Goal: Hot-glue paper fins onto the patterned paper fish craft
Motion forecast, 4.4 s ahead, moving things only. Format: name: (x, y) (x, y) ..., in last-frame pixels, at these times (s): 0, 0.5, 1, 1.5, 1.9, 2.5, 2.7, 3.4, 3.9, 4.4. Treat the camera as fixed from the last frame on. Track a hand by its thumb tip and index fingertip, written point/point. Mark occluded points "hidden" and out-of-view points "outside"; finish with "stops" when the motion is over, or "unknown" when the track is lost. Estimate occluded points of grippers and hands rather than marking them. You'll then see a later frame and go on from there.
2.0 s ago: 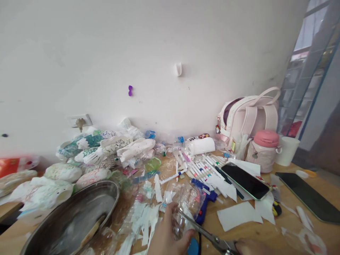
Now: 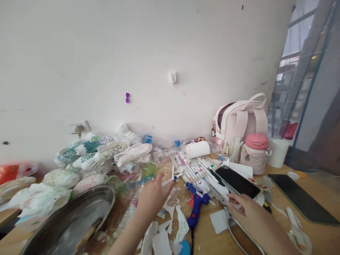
large metal scissors: (227, 208) (232, 215) stops
curved clear plastic bottle section: (171, 197) (172, 198) (182, 201) (188, 204) (189, 208) (195, 194) (194, 193) (194, 193) (195, 203) (196, 232)
left hand: (170, 181)/(164, 177) (177, 200)/(168, 185) (182, 213)/(173, 191) (188, 225)/(179, 196) (187, 225)/(182, 198) (182, 213)/(172, 193) (176, 207)/(166, 193) (167, 199)/(158, 194) (161, 199)/(158, 204) (160, 215)/(162, 203)
right hand: (229, 202)/(226, 197) (209, 173)/(206, 168) (200, 180)/(197, 180) (202, 172)/(194, 178) (191, 190)/(194, 173) (201, 179)/(199, 171) (200, 179)/(198, 171) (200, 178)/(197, 172) (195, 187)/(187, 181) (191, 223)/(186, 223)

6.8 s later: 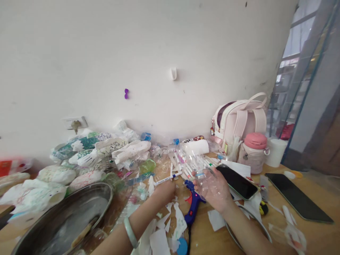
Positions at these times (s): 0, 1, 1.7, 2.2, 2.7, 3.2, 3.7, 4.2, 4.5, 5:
curved clear plastic bottle section: (205, 177) (208, 177) (205, 177) (163, 212) (170, 206) (198, 212) (193, 166) (194, 167) (206, 178) (206, 178)
white paper scrap: hidden hidden hidden hidden hidden hidden hidden (160, 209) (153, 207) (151, 202)
left hand: (178, 192)/(176, 188) (173, 185)/(173, 186) unknown
right hand: (211, 167)/(206, 173) (214, 165)/(209, 170) (210, 167)/(206, 173) outside/(155, 234) (181, 234)/(173, 191) (206, 234)/(190, 198) (199, 172)/(197, 156) (202, 174)/(201, 164) (186, 185)/(182, 182) (188, 192)/(182, 193)

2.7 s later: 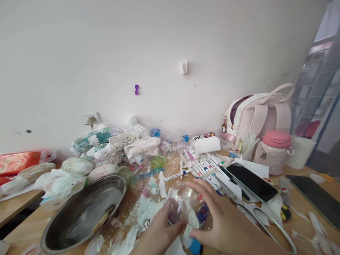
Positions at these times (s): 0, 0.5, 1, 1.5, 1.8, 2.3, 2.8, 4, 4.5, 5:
curved clear plastic bottle section: (190, 208) (219, 216) (206, 165) (209, 166) (233, 186) stops
white paper scrap: hidden hidden hidden (171, 206) (166, 203) (164, 198) (162, 194) hidden hidden hidden
left hand: (184, 222)/(182, 212) (194, 219)/(198, 197) (180, 200)/(179, 194) (168, 203)/(175, 202) (175, 189)/(174, 192) (168, 185)/(166, 185) (159, 186)/(161, 186) (160, 206)/(174, 201) (172, 203)/(176, 200) (169, 201)/(172, 202)
right hand: (195, 234)/(186, 189) (223, 237)/(204, 198) (211, 171)/(209, 154) (215, 173)/(214, 163) (200, 184)/(195, 180) (201, 191)/(194, 191) (174, 232)/(171, 228) (230, 156)/(229, 159) (223, 157)/(224, 160) (217, 156)/(216, 156)

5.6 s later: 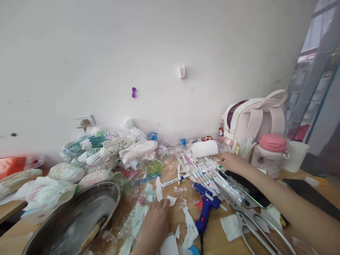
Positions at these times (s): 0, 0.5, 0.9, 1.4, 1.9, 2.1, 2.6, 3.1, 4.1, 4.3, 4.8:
blue hot glue gun: (208, 200) (208, 200) (208, 200) (208, 195) (198, 173) (202, 179) (200, 188) (198, 190) (194, 192) stops
left hand: (160, 216)/(169, 205) (159, 217)/(169, 206) (170, 210)/(171, 214) (171, 212)/(175, 205) (170, 210)/(172, 206) (166, 209)/(167, 193) (161, 194)/(162, 186) (171, 206)/(177, 208) (175, 213)/(180, 218) stops
right hand: (218, 160)/(221, 164) (251, 221)/(260, 231) (211, 230)/(204, 210) (203, 213)/(202, 216) (201, 186)/(204, 178) (206, 192)/(207, 180) (204, 200)/(201, 197) (201, 202)/(198, 199) (198, 202)/(194, 196) stops

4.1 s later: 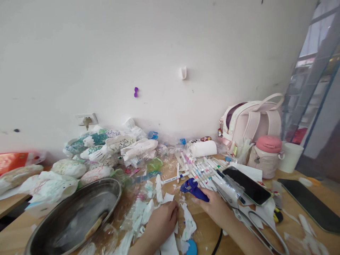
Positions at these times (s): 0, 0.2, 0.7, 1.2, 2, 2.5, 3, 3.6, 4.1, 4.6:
left hand: (174, 208)/(178, 213) (174, 208)/(178, 212) (175, 208)/(179, 212) (176, 209)/(178, 213) (176, 210)/(178, 213) (176, 211)/(179, 212) (176, 212)/(178, 213) (177, 211)/(179, 212) (177, 212)/(178, 213) (173, 194)/(175, 191)

